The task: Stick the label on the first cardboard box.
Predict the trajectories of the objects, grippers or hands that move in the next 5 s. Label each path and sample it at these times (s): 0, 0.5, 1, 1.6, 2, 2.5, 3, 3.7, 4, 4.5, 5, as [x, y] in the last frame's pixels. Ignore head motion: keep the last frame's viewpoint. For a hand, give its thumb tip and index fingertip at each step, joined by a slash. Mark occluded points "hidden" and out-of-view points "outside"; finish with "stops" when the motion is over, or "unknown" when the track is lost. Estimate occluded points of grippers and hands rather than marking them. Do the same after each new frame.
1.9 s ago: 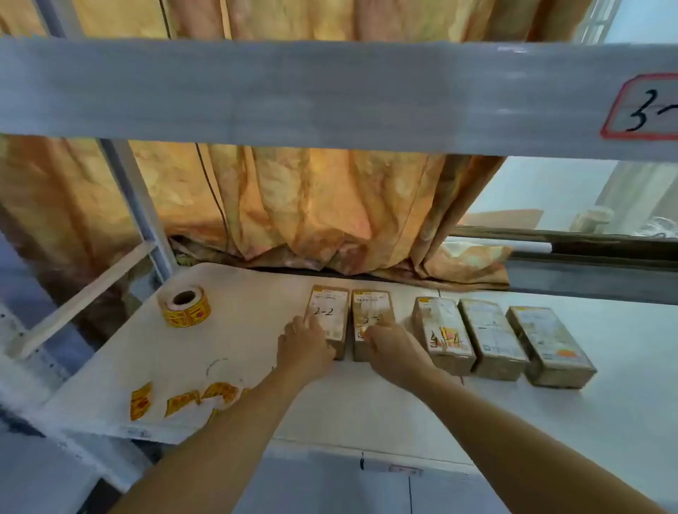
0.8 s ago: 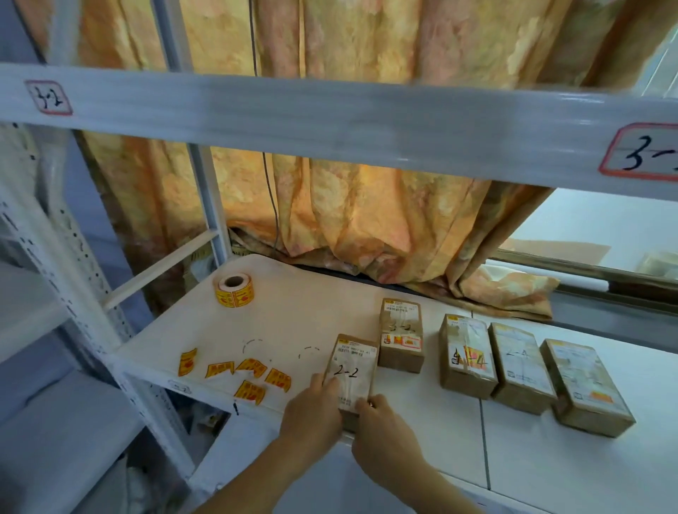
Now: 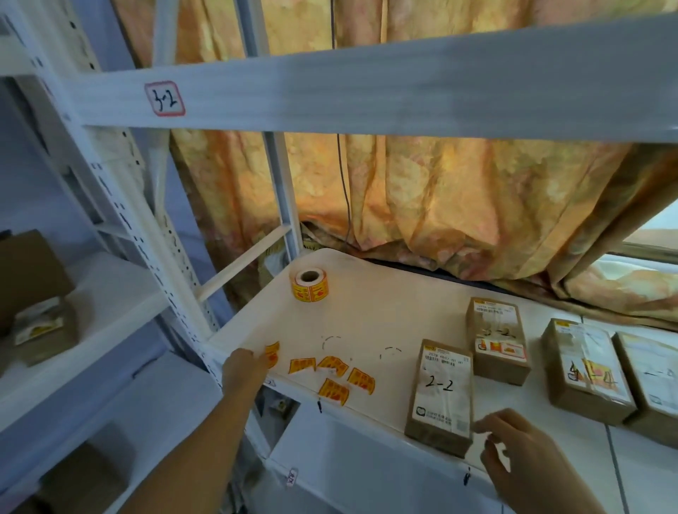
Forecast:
cardboard box marked 2-2: [442, 397] [442, 397] [442, 397] [442, 397] [442, 397] [442, 397] [442, 397] [442, 397] [442, 397] [444, 393] [437, 368]
yellow and red fragile label: [270, 354] [340, 331] [444, 357] [444, 382] [443, 393] [447, 398] [443, 396] [443, 398] [444, 398] [446, 398] [440, 371]
left hand: [271, 350]/[263, 369] [335, 332]/[332, 336] [438, 356]/[432, 358] [437, 374]/[425, 372] [438, 383]/[427, 379] [444, 386]/[445, 366] [440, 391]/[433, 371] [435, 392]/[429, 383] [434, 396]/[429, 387] [442, 439]/[447, 409] [444, 422]/[446, 382]
right hand: [473, 448]/[459, 434] [467, 410]/[455, 405] [457, 356]/[454, 355] [442, 392]/[447, 376] [443, 401]/[445, 385] [442, 398]/[433, 378] [447, 411]/[451, 404] [450, 472]/[456, 439] [450, 479]/[456, 445] [458, 442]/[450, 410] [457, 408]/[447, 384]

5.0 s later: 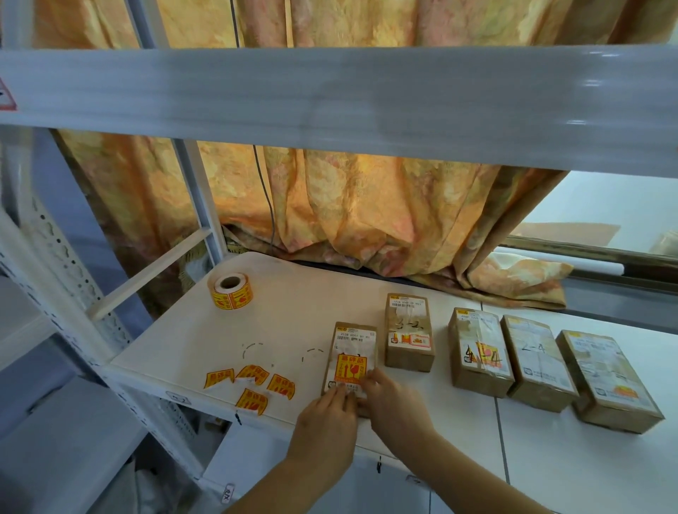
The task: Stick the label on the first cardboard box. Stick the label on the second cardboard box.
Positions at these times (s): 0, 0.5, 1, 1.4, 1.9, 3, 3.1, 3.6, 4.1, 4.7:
cardboard box marked 2-2: [351, 366] [348, 325] [348, 316] [348, 316] [350, 312] stops
cardboard box marked 3-2: [409, 332] [409, 332] [409, 332] [409, 332] [409, 333] [411, 368] [411, 371] [413, 376] stops
yellow and red fragile label: [351, 369] [348, 326] [348, 318] [348, 317] [349, 313] [353, 308] stops
left hand: [355, 417]/[358, 378] [353, 366]/[353, 333] [354, 355]/[355, 326] [353, 353]/[352, 329] [348, 347]/[350, 331] [349, 332]/[350, 332] [349, 335]/[355, 326] [285, 372]/[291, 378] [213, 399]/[216, 405] [234, 375]/[237, 381]
right hand: [369, 402]/[361, 380] [370, 361]/[359, 325] [370, 350]/[359, 314] [367, 351]/[361, 324] [385, 347]/[393, 318] [382, 387]/[395, 356] [382, 388]/[395, 359] [428, 369]/[417, 366] [293, 400]/[287, 402] [287, 392]/[288, 394]

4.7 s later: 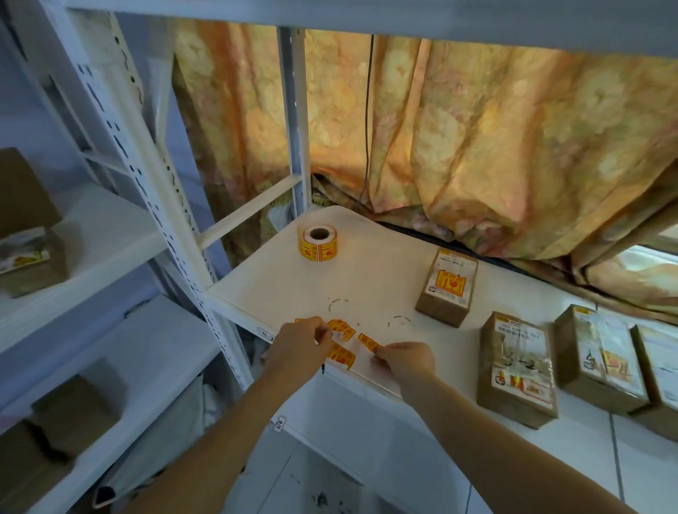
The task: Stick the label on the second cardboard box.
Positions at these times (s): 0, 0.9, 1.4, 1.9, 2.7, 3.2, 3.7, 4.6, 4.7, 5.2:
cardboard box marked 3-2: [517, 369] [517, 369] [517, 369] [517, 369] [517, 369] [517, 369] [517, 369] [516, 369] [516, 368] [508, 336]
yellow and red fragile label: [369, 342] [489, 331] [550, 362] [522, 371] [524, 370] [520, 372] [522, 371] [520, 372] [521, 372] [512, 337]
left hand: [330, 327]/[330, 333] [473, 331]/[474, 323] [547, 360]/[545, 336] [522, 368]/[520, 348] [533, 366]/[531, 353] [520, 366]/[520, 341] [507, 400]/[506, 384] [500, 410]/[499, 385] [501, 409]/[501, 386] [490, 379]/[494, 363]
right hand: [376, 354]/[377, 357] [504, 350]/[500, 320] [561, 382]/[555, 353] [534, 378]/[527, 358] [527, 376]/[520, 361] [534, 379]/[532, 358] [540, 403]/[531, 393] [534, 424]/[535, 402] [535, 421]/[534, 400] [531, 365]/[525, 353]

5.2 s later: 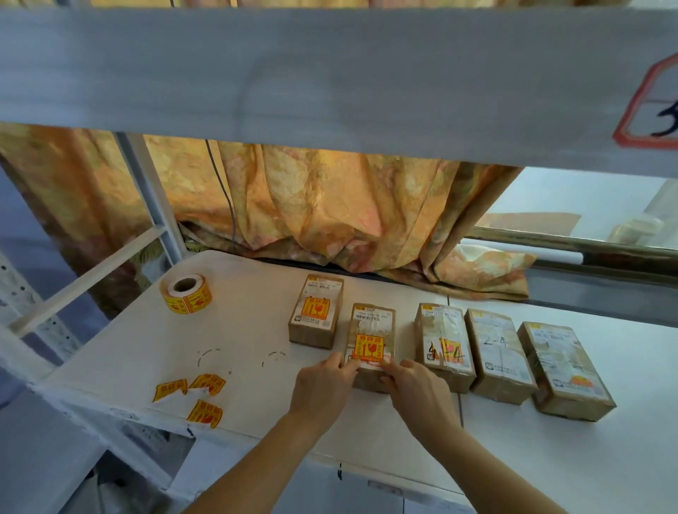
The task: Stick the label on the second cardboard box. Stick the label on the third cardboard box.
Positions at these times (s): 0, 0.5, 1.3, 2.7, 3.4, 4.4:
cardboard box marked 3-2: [370, 347] [371, 326] stops
cardboard box marked 4-4: [444, 346] [444, 346] [441, 349] [435, 401] stops
yellow and red fragile label: [369, 348] [369, 328] stops
yellow and red fragile label: [206, 413] [206, 413] [206, 413] hidden [209, 413] [312, 382]
left hand: [356, 394]/[357, 377] [359, 344]/[363, 330] [349, 360]/[350, 321] [249, 404]/[252, 407] [186, 415]/[184, 424] [295, 375]/[298, 368]
right hand: [381, 371]/[379, 360] [385, 351]/[381, 339] [406, 367]/[419, 335] [344, 402]/[331, 401] [277, 426]/[264, 428] [317, 377]/[316, 370]

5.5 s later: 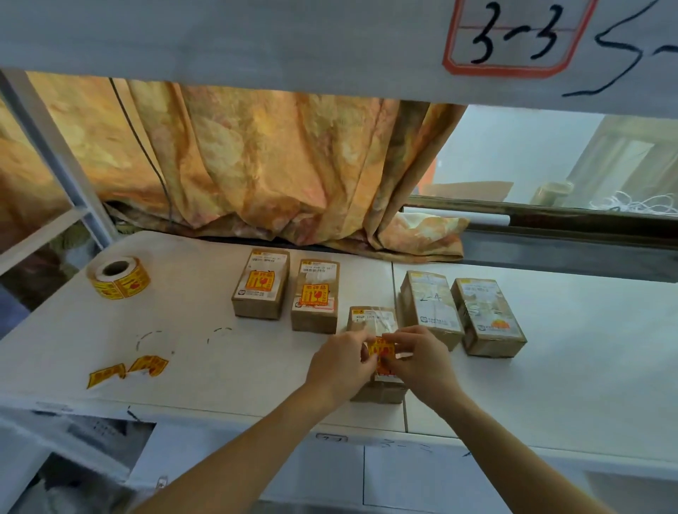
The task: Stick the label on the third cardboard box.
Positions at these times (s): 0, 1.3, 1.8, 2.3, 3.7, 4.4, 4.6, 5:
cardboard box marked 4-4: [376, 354] [376, 354] [376, 354] [374, 358] [369, 299] stops
yellow and red fragile label: [380, 351] [375, 359] [373, 360] [374, 363] [368, 300] stops
left hand: [384, 347]/[383, 327] [373, 357]/[369, 335] [369, 359]/[367, 346] [372, 376]/[358, 372] [354, 316]/[355, 296] [347, 331]/[352, 301] [344, 363]/[349, 339] [342, 375]/[348, 358]
right hand: [380, 354]/[381, 334] [380, 365]/[385, 339] [383, 368]/[382, 357] [386, 394]/[389, 390] [391, 337]/[378, 296] [411, 323]/[411, 307] [414, 330]/[424, 304] [408, 351]/[422, 332]

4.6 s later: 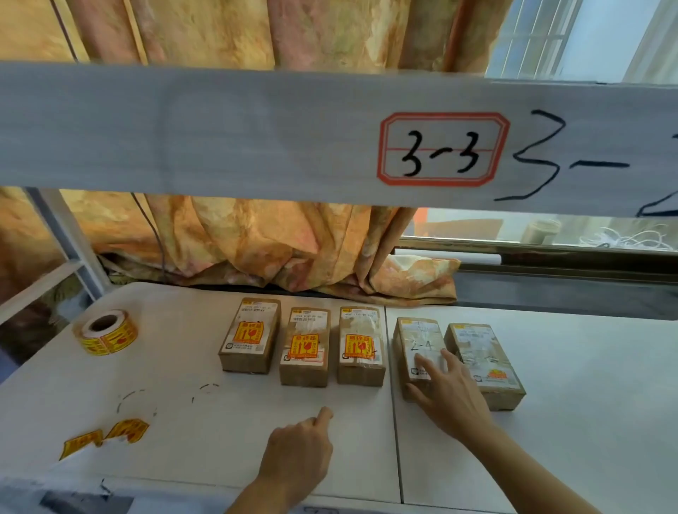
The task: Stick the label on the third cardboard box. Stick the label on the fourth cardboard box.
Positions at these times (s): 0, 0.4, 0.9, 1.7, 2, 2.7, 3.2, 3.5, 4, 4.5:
cardboard box marked 2-4: [422, 357] [420, 371] [417, 419] [428, 421] stops
yellow and red fragile label: [127, 429] [127, 429] [127, 429] [127, 429] [134, 428] [194, 381] [327, 375] [394, 388] [437, 403] [428, 411]
left hand: [333, 424]/[338, 395] [330, 438]/[337, 418] [325, 441]/[331, 430] [128, 436]/[130, 441] [107, 414]/[107, 411] [175, 375]/[176, 375] [319, 371]/[316, 356] [378, 383]/[380, 383] [440, 404]/[442, 382] [435, 412]/[433, 398]
right hand: [406, 384]/[415, 354] [400, 408]/[414, 385] [396, 469]/[410, 434] [213, 430]/[225, 440] [175, 435]/[187, 447] [213, 384]/[213, 390] [331, 385]/[330, 381] [393, 406]/[396, 380] [439, 422]/[438, 393] [428, 415]/[424, 400]

